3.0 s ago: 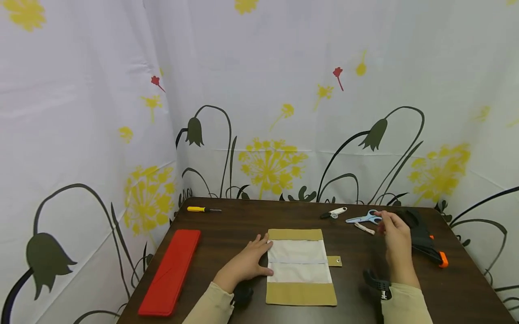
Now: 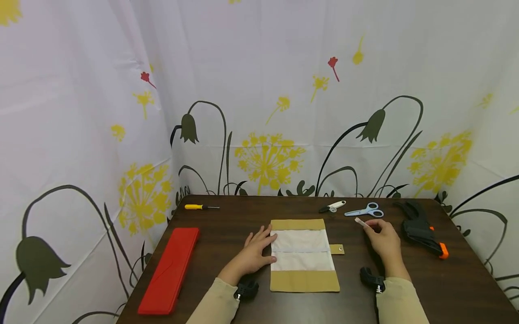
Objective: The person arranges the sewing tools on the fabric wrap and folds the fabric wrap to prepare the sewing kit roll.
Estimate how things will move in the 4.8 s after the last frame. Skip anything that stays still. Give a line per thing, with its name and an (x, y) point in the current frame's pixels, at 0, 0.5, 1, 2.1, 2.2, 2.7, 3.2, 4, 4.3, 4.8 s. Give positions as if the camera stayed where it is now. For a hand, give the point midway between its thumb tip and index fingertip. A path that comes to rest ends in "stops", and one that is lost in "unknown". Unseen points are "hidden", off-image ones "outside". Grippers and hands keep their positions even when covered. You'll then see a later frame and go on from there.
small pink-white sewing pen: (362, 224) (363, 212) (337, 218) (284, 229) (285, 230) (284, 237) (284, 238) (282, 240) stops
right hand: (354, 224) (351, 210) (325, 213) (279, 223) (277, 224) (275, 231) (275, 232) (272, 235) (270, 236) (269, 239)

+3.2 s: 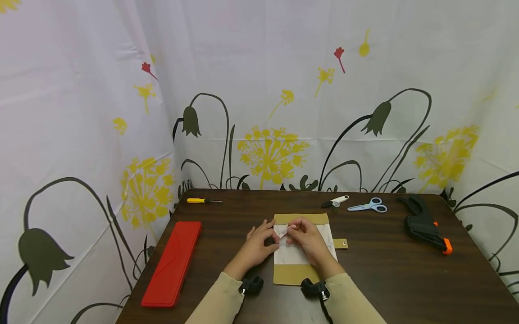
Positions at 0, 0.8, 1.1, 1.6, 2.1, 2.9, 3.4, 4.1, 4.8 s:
small pink-white sewing pen: (286, 232) (285, 235) (284, 236) (283, 238) (282, 242) stops
right hand: (277, 226) (274, 229) (273, 230) (272, 233) (270, 235) (269, 236) (271, 234) (274, 230) (315, 209)

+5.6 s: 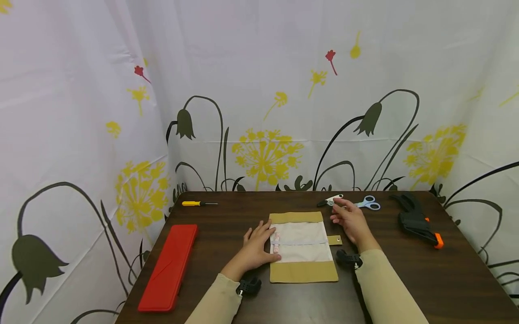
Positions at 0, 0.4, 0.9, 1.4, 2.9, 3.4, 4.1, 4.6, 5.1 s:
green thread spool: (330, 202) (330, 203) (330, 206) (333, 208) (301, 215) (291, 226) (288, 232) (288, 235) (288, 237)
right hand: (323, 201) (320, 202) (318, 205) (325, 204) (293, 213) (284, 224) (281, 231) (280, 234) (278, 237)

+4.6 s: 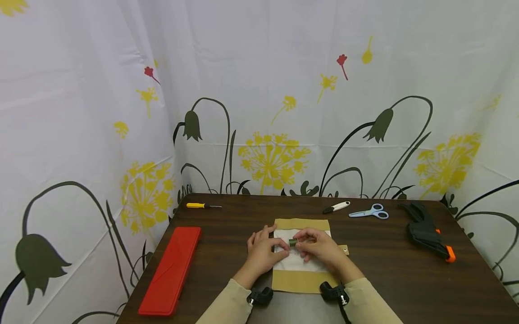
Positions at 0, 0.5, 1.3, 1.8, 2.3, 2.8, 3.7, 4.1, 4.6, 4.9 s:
green thread spool: (293, 242) (292, 244) (292, 246) (291, 248) (290, 250) stops
right hand: (284, 240) (283, 243) (282, 245) (281, 246) (281, 247) (279, 249) (280, 252) stops

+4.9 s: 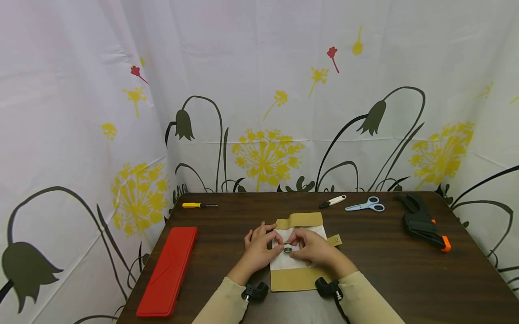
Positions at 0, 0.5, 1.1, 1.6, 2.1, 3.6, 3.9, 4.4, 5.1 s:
light blue scissors: (367, 205) (367, 205) (367, 205) (367, 205) (366, 205) (366, 218) (369, 217) (368, 210) (344, 201)
right hand: (279, 249) (277, 247) (299, 224) (349, 203) (360, 205) (355, 216) (359, 210) (359, 201) (338, 196)

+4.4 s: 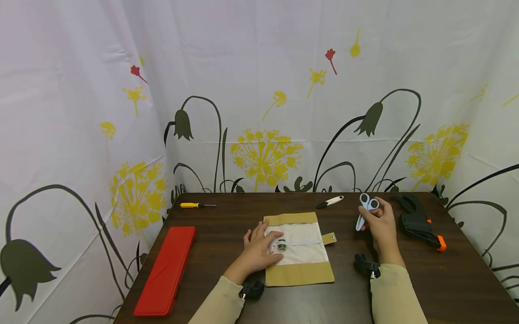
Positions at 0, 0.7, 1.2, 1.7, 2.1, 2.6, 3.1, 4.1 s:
light blue scissors: (365, 210) (342, 201) (310, 210) (307, 217) (307, 219) (304, 222) (300, 226) (293, 238)
right hand: (356, 201) (336, 197) (305, 204) (303, 211) (303, 212) (300, 213) (294, 215) (287, 224)

